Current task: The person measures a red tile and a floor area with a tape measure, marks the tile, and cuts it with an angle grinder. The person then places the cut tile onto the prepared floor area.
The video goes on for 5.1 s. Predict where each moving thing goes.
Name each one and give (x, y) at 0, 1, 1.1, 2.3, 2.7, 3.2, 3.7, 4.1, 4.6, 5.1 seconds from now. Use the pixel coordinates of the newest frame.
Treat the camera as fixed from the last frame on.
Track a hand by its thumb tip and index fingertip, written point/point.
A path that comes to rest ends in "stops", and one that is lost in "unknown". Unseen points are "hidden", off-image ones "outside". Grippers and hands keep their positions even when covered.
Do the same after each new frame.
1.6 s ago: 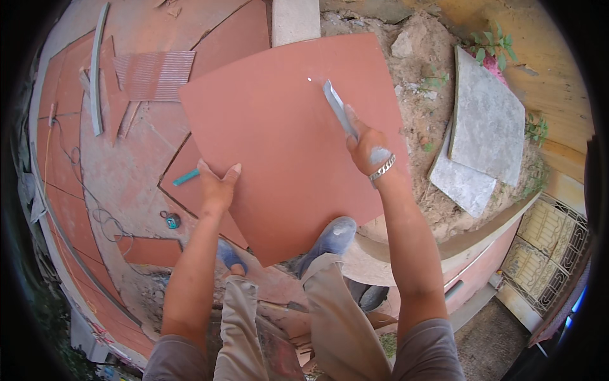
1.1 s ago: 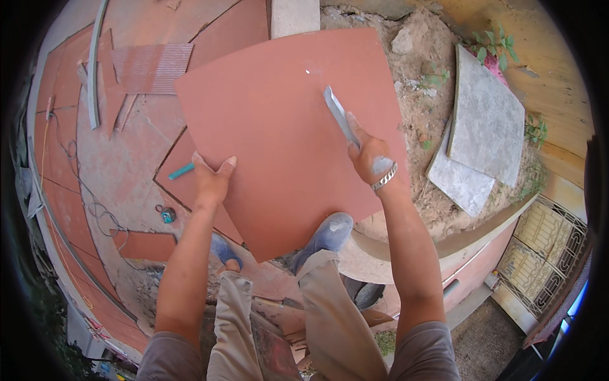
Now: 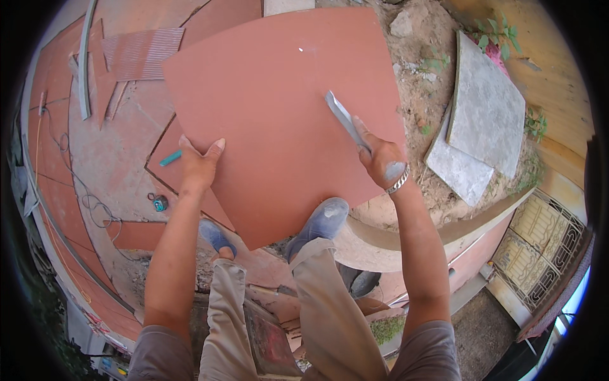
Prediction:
large red square tile: (283, 116) (283, 116) (283, 117) (291, 91) (290, 82) (289, 84) (289, 87) (289, 87) (288, 90) (288, 92)
flat silver metal strip: (348, 123) (357, 147) (358, 149) (401, 173) (344, 121) (337, 104) (340, 114) (341, 128) (344, 150) (346, 164)
left hand: (222, 141)/(189, 132) (224, 138)/(190, 131) (224, 139)/(190, 130) (189, 92)/(195, 106) (193, 79)/(180, 97) (194, 79)/(184, 96) (194, 78)/(181, 96) (195, 79)/(182, 95) (195, 78)/(180, 94) (192, 78)/(176, 96)
right hand: (365, 148)/(358, 115) (375, 173)/(368, 143) (378, 175)/(370, 147) (387, 177)/(388, 179) (352, 148)/(358, 136) (348, 131)/(349, 102) (351, 142)/(350, 111) (351, 152)/(350, 123) (358, 177)/(354, 145) (362, 186)/(356, 159)

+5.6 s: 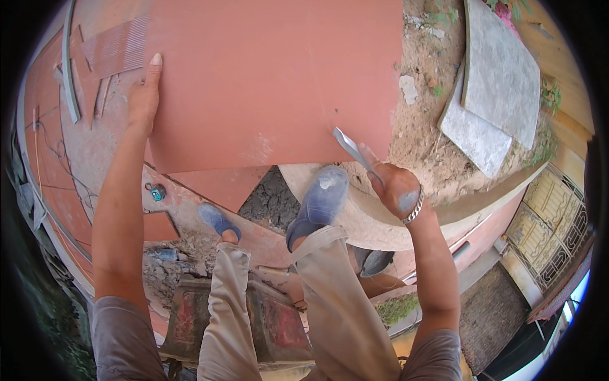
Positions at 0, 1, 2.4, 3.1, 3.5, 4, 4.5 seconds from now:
large red square tile: (274, 59) (273, 43) (267, 43) stops
flat silver metal strip: (356, 153) (387, 205) (160, 225) stops
blue corded angle grinder: (166, 254) (166, 254) (166, 254) (166, 254) (177, 256) (134, 273) (107, 287)
left hand: (159, 57)/(149, 82) (151, 65)/(138, 84) (186, 294)/(186, 291) (174, 257)/(171, 251) (176, 257)/(175, 252) (156, 283)/(157, 257) (128, 303)/(143, 212)
right hand: (374, 176)/(364, 144) (393, 228)/(392, 199) (358, 251)/(363, 233) (300, 207)/(302, 193) (328, 242)/(334, 230) (349, 303)/(359, 293) (182, 318)/(175, 223)

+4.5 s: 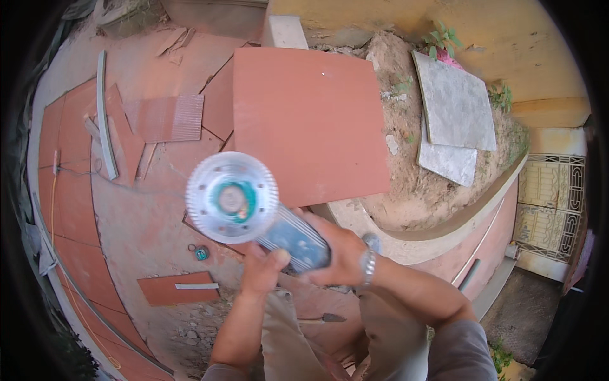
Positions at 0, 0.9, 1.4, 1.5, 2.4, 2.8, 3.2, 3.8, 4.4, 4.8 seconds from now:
blue corded angle grinder: (281, 233) (433, 218) (423, 230) (414, 219) (331, 72) (327, 64) stops
left hand: (286, 252)/(281, 209) (377, 257)/(375, 232) (371, 287)/(393, 262) (360, 279)/(381, 252) (259, 153)/(239, 149) (275, 159)/(253, 157) stops
right hand: (304, 282)/(301, 214) (440, 241)/(403, 215) (410, 237)/(381, 231) (397, 228)/(374, 220) (314, 88)/(326, 85) (311, 82)/(322, 79) stops

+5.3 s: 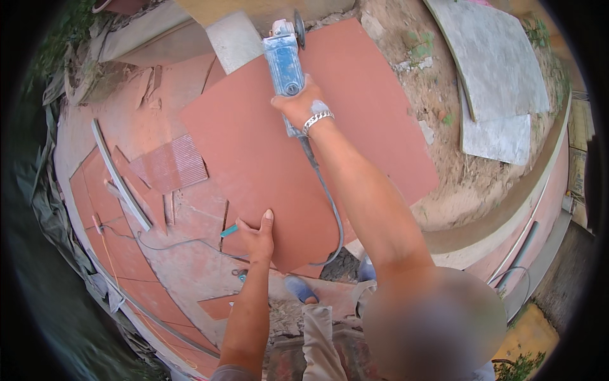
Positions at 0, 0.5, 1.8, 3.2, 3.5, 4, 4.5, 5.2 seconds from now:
large red square tile: (307, 139) (307, 140) (306, 150) (305, 155) (306, 155) (309, 155) (311, 152) (312, 150)
blue corded angle grinder: (285, 69) (287, 72) (292, 88) (295, 106) (298, 111) (303, 121) (306, 127) (315, 143)
right hand: (275, 99)/(294, 87) (279, 105)/(298, 89) (283, 124)/(301, 107) (288, 142)/(306, 123) (290, 147)/(308, 128) (296, 156)/(314, 137) (302, 163)/(321, 143) (315, 182)/(330, 155)

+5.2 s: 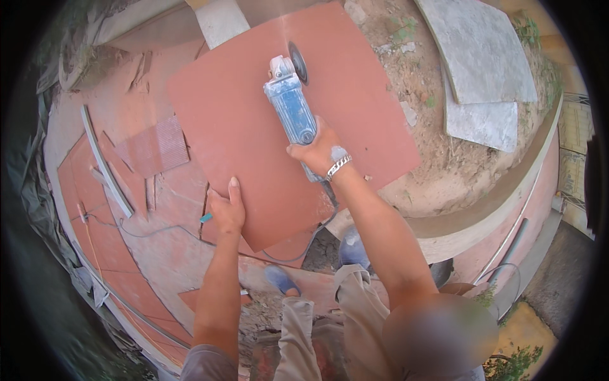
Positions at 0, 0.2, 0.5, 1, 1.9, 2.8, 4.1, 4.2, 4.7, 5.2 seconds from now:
blue corded angle grinder: (292, 111) (295, 116) (298, 120) (305, 133) (316, 152) (290, 106) (268, 45) stops
right hand: (290, 149)/(307, 125) (295, 153)/(311, 128) (302, 159)/(323, 125) (310, 171)/(325, 142) (326, 192)/(337, 155) (289, 141)/(306, 118) (258, 74)/(277, 66) stops

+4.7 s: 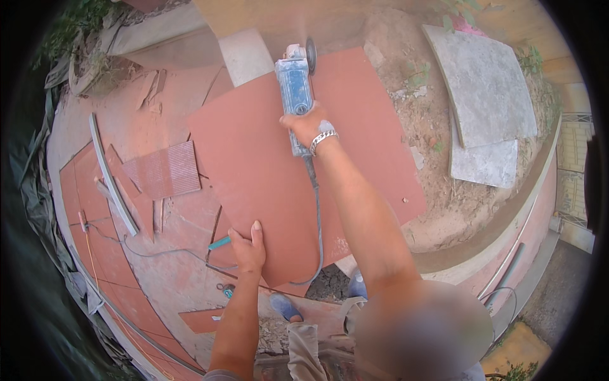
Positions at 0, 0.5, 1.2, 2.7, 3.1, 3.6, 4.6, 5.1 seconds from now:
large red square tile: (303, 160) (303, 161) (306, 168) (315, 150) stops
blue corded angle grinder: (295, 88) (295, 87) (320, 150) (330, 186) (332, 183) (333, 185) (340, 198) (342, 206)
left hand: (257, 223)/(240, 222) (258, 223)/(240, 223) (254, 224)/(243, 225) (235, 186)/(221, 194) (235, 182)/(219, 195) (236, 182)/(220, 191) (238, 180)/(218, 190) (237, 179)/(214, 187)
right hand: (285, 120)/(302, 111) (285, 119)/(302, 110) (308, 193)/(323, 165) (326, 227)/(352, 196) (328, 223)/(352, 193) (328, 224)/(355, 194) (335, 236)/(355, 211) (340, 243)/(355, 220)

